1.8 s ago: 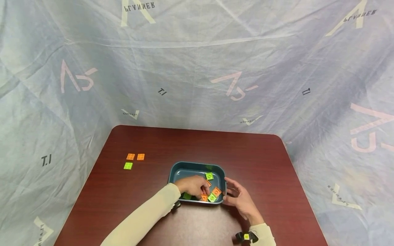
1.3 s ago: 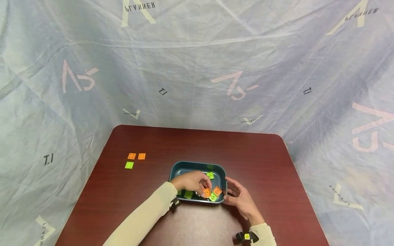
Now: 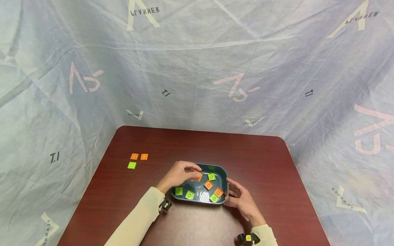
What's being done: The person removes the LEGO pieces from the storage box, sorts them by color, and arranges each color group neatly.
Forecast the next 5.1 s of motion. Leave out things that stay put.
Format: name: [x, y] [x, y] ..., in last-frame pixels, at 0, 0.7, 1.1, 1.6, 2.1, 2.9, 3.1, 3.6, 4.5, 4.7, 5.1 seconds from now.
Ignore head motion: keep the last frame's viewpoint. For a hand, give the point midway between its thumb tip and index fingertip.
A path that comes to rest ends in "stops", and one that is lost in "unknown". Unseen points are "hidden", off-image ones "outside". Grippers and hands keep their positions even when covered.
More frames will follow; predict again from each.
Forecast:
orange square LEGO piece: [199, 178] [182, 161] [168, 159] [155, 160] [144, 164] [143, 165] [145, 163] [151, 158] [154, 156] stops
left hand: [201, 174] [182, 162] [168, 160] [155, 161] [144, 164] [142, 165] [145, 163] [151, 159] [154, 157] stops

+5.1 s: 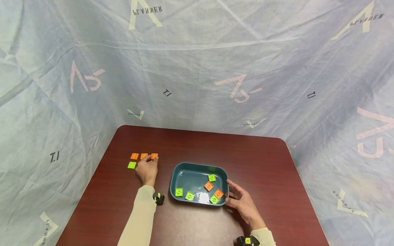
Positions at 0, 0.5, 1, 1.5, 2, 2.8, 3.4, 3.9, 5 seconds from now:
green square LEGO piece: [190, 196] [190, 196] [190, 196] [190, 196] [190, 196] [191, 198] [193, 198] [196, 195] [192, 176]
left hand: [154, 157] [163, 156] [182, 165] [192, 182] [193, 191] [193, 196] [194, 197] [196, 194] [191, 177]

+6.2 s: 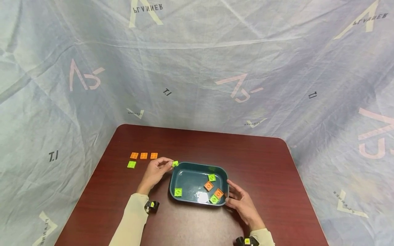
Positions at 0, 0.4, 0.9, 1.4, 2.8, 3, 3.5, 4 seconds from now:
green square LEGO piece: [175, 163] [168, 164] [159, 163] [149, 164] [142, 164] stops
left hand: [173, 163] [166, 161] [159, 164] [148, 164] [141, 165] stops

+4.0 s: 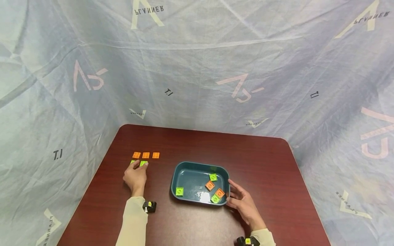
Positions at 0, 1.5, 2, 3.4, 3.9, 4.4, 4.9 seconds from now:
green square LEGO piece: [179, 191] [179, 191] [179, 191] [191, 185] [196, 177] [198, 171] [196, 167]
left hand: [142, 162] [190, 182] [186, 188] [193, 183] [197, 178] [198, 171] [195, 167]

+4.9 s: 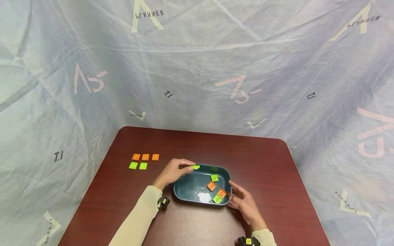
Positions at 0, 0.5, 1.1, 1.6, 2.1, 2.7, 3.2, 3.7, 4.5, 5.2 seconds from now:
green square LEGO piece: [196, 167] [191, 165] [179, 162] [166, 161] [157, 163] [155, 165] stops
left hand: [195, 168] [189, 165] [179, 161] [167, 161] [158, 163] [156, 165] [155, 166] [153, 166] [153, 164] [175, 161]

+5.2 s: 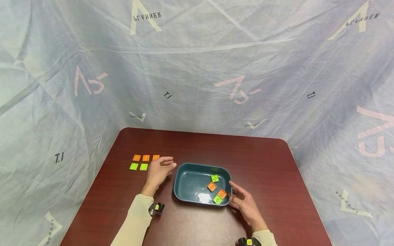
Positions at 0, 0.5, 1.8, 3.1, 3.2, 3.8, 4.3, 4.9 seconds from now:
orange square LEGO piece: [212, 187] [212, 187] [212, 187] [213, 186] [213, 186] [213, 187] [212, 185] [206, 174]
left hand: [175, 161] [196, 169] [212, 182] [215, 187] [215, 187] [215, 188] [215, 187] [211, 178]

